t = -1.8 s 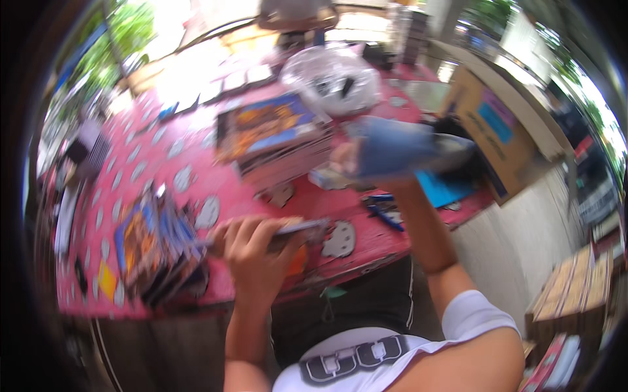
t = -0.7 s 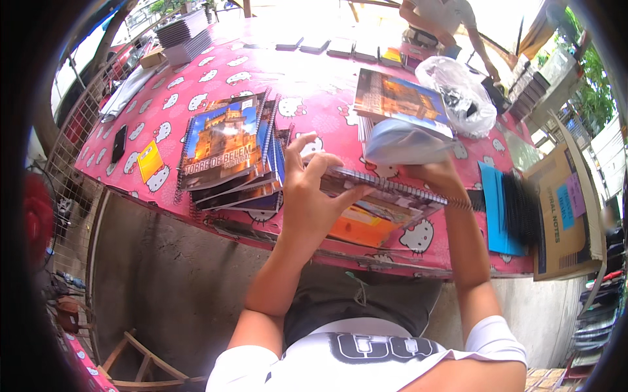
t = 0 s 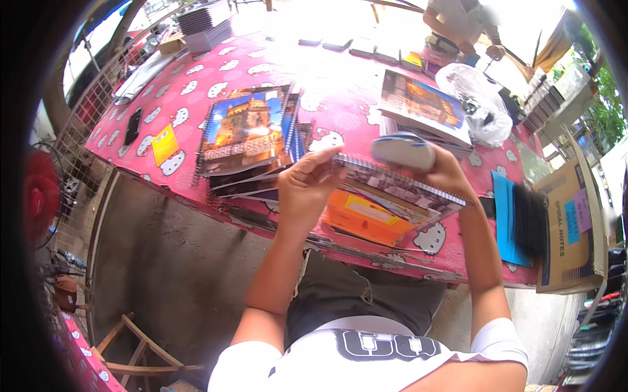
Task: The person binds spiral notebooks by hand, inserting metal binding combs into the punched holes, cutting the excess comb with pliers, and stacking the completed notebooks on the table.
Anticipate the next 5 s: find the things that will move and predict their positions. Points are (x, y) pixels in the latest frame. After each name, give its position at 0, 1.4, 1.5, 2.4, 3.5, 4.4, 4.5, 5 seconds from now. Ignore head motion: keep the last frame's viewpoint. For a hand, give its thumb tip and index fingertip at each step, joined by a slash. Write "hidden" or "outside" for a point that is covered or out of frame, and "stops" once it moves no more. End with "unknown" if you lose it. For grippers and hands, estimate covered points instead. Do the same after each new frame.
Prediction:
blue slide sandal: (402, 152) (435, 188) stops
blue-handled pliers: hidden (414, 277) (414, 269) hidden (490, 231) stops
notebook with tower cover: (397, 192) (367, 190) (367, 188) (242, 126) stops
notebook with tower cover: (424, 106) (424, 106) (424, 106) (424, 106) (406, 183) (417, 197) (405, 189) (395, 192)
black spiral binding coil: (400, 177) (417, 205) (418, 201) (282, 122) stops
left hand: (346, 172)/(339, 147) (386, 249)/(397, 242) (377, 228)/(381, 224) (355, 218)/(349, 180) (366, 177)/(358, 157) (414, 201)/(401, 135) (429, 207)/(448, 164) (433, 222)/(439, 211)
right hand: (410, 180)/(405, 155) (424, 279)/(407, 270) (432, 267)/(420, 255) (452, 213)/(453, 203) (429, 213)/(433, 201) (503, 193)/(513, 194) (503, 199)/(511, 197) (466, 232)/(470, 214)

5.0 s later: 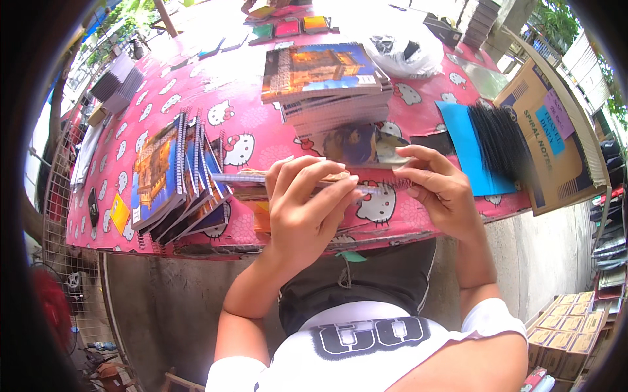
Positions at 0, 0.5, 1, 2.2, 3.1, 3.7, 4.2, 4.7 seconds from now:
blue slide sandal: (365, 146) (365, 146) (365, 146) (365, 146) (361, 138) (398, 128) (332, 119) (361, 164)
notebook with tower cover: (289, 182) (291, 197) (294, 195) (293, 198) (294, 184) (290, 187) (297, 188) (303, 181)
black spiral binding coil: (397, 183) (410, 181) (401, 202) (385, 201) (366, 174) (359, 181) (311, 175) (304, 169)
left hand: (351, 196)/(351, 182) (352, 225)/(350, 211) (357, 216)/(355, 199) (348, 209)/(348, 191) (331, 191)/(311, 160) (288, 184)/(267, 166) (254, 180)/(235, 163) (249, 178)/(235, 159)
right hand: (405, 189)/(397, 169) (395, 205)/(382, 196) (395, 209)/(385, 195) (396, 166)/(390, 147) (373, 152)/(376, 131) (343, 150)/(332, 128) (310, 149)/(299, 125) (378, 167)/(382, 144)

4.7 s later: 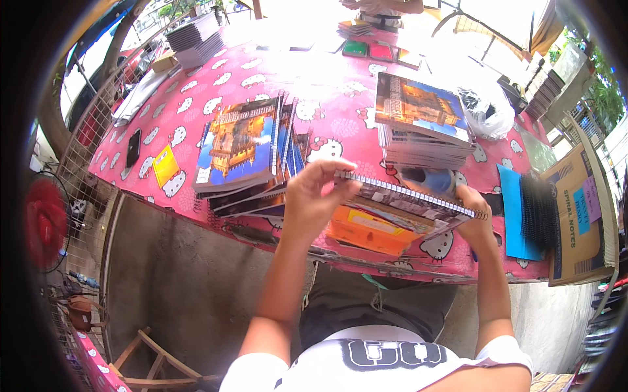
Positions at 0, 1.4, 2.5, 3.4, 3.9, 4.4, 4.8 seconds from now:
blue-handled pliers: hidden (438, 276) hidden hidden (484, 235) stops
notebook with tower cover: (402, 204) (378, 196) (227, 167) (236, 165) stops
notebook with tower cover: (422, 107) (422, 107) (424, 106) (419, 168) (397, 193) (405, 203) (385, 200)
black spiral binding coil: (412, 194) (428, 209) (189, 171) (197, 172) stops
left hand: (356, 184)/(350, 163) (403, 255)/(413, 251) (211, 122)/(216, 97) (372, 169)/(355, 135) (362, 184)/(324, 137) (380, 201)/(327, 147) (435, 211)/(446, 179)
right hand: (444, 210)/(452, 191) (452, 297)/(432, 268) (406, 123)/(400, 106) (460, 210)/(469, 192) (430, 230)/(433, 212) (494, 195)/(507, 181) (516, 185)/(519, 184)

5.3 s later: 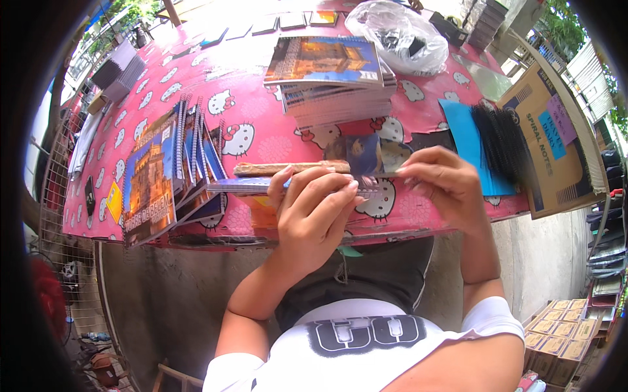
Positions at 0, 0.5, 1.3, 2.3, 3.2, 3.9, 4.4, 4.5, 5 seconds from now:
blue slide sandal: (369, 156) (369, 156) (369, 156) (397, 118) (362, 116) (314, 104) (371, 136) stops
notebook with tower cover: (289, 187) (296, 190) (296, 176) (304, 173) (330, 175) (308, 165) (308, 168) (305, 165) (312, 169)
black spiral binding coil: (392, 174) (404, 188) (403, 171) (384, 175) (373, 164) (315, 153) (310, 154) (307, 150) (308, 155)
left hand: (353, 199)/(352, 189) (352, 210)/(354, 197) (358, 181)/(351, 168) (351, 180)/(334, 166) (316, 167)/(282, 145) (250, 163)/(226, 140) (243, 156)/(241, 149) (240, 156)/(239, 146) (242, 161)/(234, 149)
right hand: (412, 175)/(404, 155) (392, 197)/(387, 185) (393, 170)/(395, 156) (405, 149)/(407, 121) (369, 117)/(364, 110) (320, 139)/(311, 114) (399, 151)/(406, 139) (398, 156)/(405, 145) (424, 175)/(435, 154)

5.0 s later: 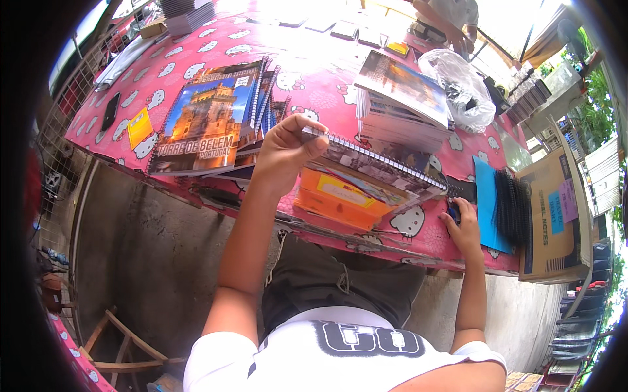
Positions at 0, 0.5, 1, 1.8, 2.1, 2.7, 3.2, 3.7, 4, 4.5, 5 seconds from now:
blue-handled pliers: (453, 211) (456, 221) (456, 221) (444, 212) (441, 210) (404, 249) (456, 210) (453, 226) stops
notebook with tower cover: (378, 173) (378, 169) (372, 170) (349, 161) (319, 100) (358, 164) (308, 64) (218, 102) stops
notebook with tower cover: (402, 87) (402, 87) (402, 87) (402, 87) (402, 87) (402, 87) (402, 87) (402, 87) (415, 90) (390, 110) (357, 169)
black spiral binding coil: (383, 160) (382, 155) (378, 158) (378, 155) (385, 164) (403, 186) (335, 142) (264, 102) stops
left hand: (323, 140)/(317, 126) (316, 140)/(309, 123) (320, 158)/(316, 135) (289, 118)/(289, 111) (313, 206)/(302, 184) (370, 224)/(381, 217) (242, 33)/(202, 39) (250, 133)/(235, 125) (268, 131)/(252, 113) (326, 100)/(312, 74) (337, 186)/(302, 142)
right hand: (444, 214)/(457, 199) (461, 201)/(483, 184) (326, 190)/(366, 121) (458, 190)/(475, 180) (436, 219)/(453, 208) (396, 258)/(411, 232) (443, 218)/(455, 201) (454, 169)/(464, 149) (355, 87)/(362, 72) (465, 162)/(475, 142) (383, 219)/(419, 182)

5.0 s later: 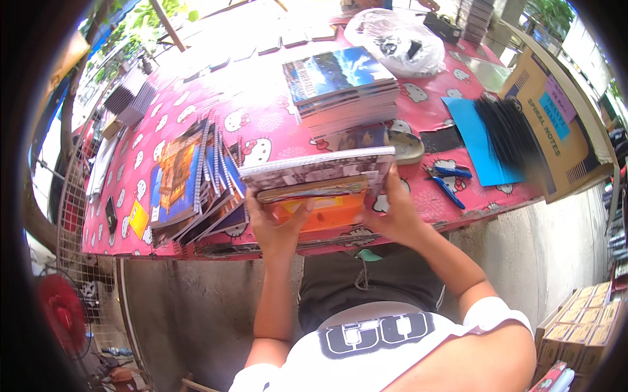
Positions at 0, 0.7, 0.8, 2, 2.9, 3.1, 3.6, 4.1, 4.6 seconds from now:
blue slide sandal: (385, 144) (385, 144) (385, 144) (385, 144) (385, 144) (378, 142) (453, 135) (403, 125) (349, 121)
notebook with tower cover: (319, 174) (309, 177) (310, 177) (315, 191) (311, 185) (320, 181) (318, 176) (329, 178) (340, 172)
black spiral binding coil: hidden hidden hidden (408, 176) (406, 178) (410, 173) (402, 173) (382, 170) (347, 163)
left hand: (302, 201)/(258, 176) (366, 170)/(361, 129) (367, 169)/(361, 130) (371, 203)/(371, 182) (370, 188)/(364, 177) (371, 185)/(361, 168) (368, 176)/(349, 163) (338, 181)/(315, 164) (308, 171)/(272, 157)
right hand: (362, 210)/(380, 158) (486, 106)/(483, 102) (485, 107)/(483, 102) (417, 182)/(398, 181) (406, 140)/(403, 125) (408, 156)/(403, 138) (408, 137)/(397, 124) (378, 148)/(372, 132) (350, 138)/(342, 122)

